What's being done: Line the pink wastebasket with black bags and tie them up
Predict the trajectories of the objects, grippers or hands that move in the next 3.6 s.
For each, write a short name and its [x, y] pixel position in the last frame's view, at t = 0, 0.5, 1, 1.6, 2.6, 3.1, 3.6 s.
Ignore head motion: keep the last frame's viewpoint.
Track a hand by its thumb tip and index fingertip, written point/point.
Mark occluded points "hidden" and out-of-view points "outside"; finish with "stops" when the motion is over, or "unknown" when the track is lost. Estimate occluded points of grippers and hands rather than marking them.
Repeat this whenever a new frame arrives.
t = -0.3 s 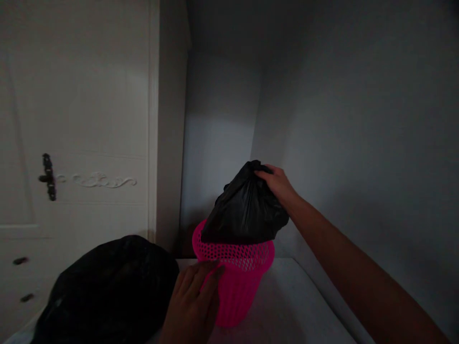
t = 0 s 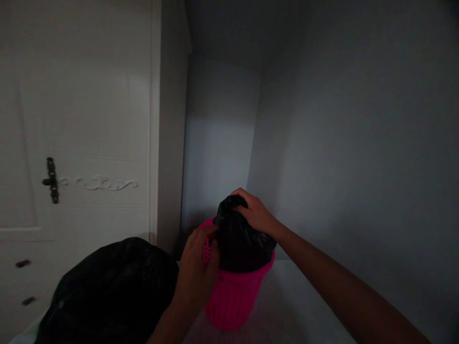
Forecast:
small black plastic bag: [242, 239] [234, 243] [245, 246] [238, 247] [229, 256] [234, 273] [238, 252]
left hand: [213, 243]/[218, 230] [204, 226]/[213, 222] [231, 232]/[229, 234] [217, 229]/[225, 223] [172, 251]/[173, 237] [189, 270]/[182, 262] [203, 231]/[202, 227]
right hand: [233, 207]/[229, 201] [235, 222]/[233, 222] [238, 222]/[236, 222] [243, 232]/[234, 227] [286, 238]/[291, 257] [282, 262]/[273, 243] [264, 228]/[264, 228]

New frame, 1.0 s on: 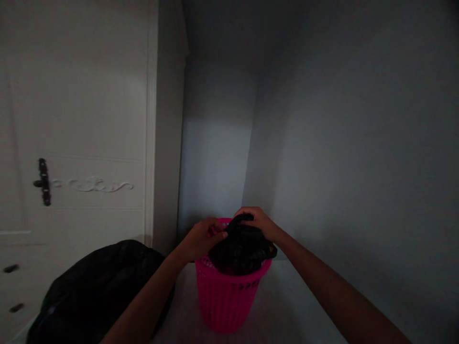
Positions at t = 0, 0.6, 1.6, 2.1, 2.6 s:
small black plastic bag: [242, 247] [235, 248] [225, 258] [230, 275] [234, 254]
left hand: [227, 233]/[225, 235] [214, 230]/[221, 225] [168, 253]/[169, 239] [184, 273]/[178, 264] [200, 233]/[199, 229]
right hand: [235, 224]/[233, 223] [240, 234]/[231, 229] [281, 240]/[287, 258] [278, 264]/[269, 245] [260, 229]/[261, 229]

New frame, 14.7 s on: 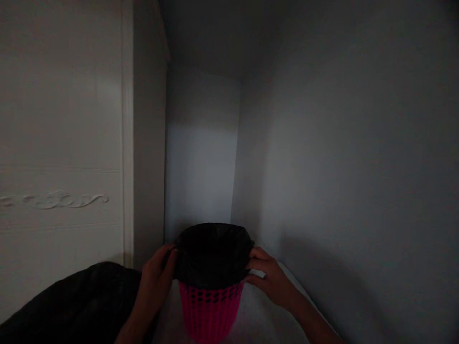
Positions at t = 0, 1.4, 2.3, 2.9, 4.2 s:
small black plastic bag: [213, 256] [212, 247] [222, 242] [218, 240] [216, 257]
left hand: [177, 250]/[180, 252] [215, 215]/[210, 204] [204, 214]/[203, 217] [187, 205]/[188, 198] [204, 237]/[199, 214]
right hand: [241, 278]/[239, 275] [221, 222]/[214, 217] [243, 188]/[241, 194] [245, 177]/[241, 184] [202, 236]/[196, 234]

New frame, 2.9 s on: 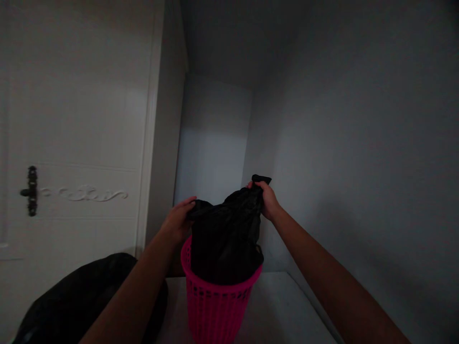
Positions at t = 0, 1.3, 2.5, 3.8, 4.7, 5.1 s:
small black plastic bag: [227, 239] [224, 255] [224, 253] [223, 248] [222, 257] [221, 256]
left hand: [198, 204]/[200, 198] [215, 234]/[209, 213] [225, 230]/[223, 231] [216, 222]/[211, 220] [221, 215]/[218, 222] [217, 216]/[215, 217]
right hand: [254, 181]/[250, 187] [212, 234]/[206, 232] [221, 232]/[222, 223] [228, 207]/[223, 216] [214, 218]/[216, 217] [212, 216]/[215, 228]

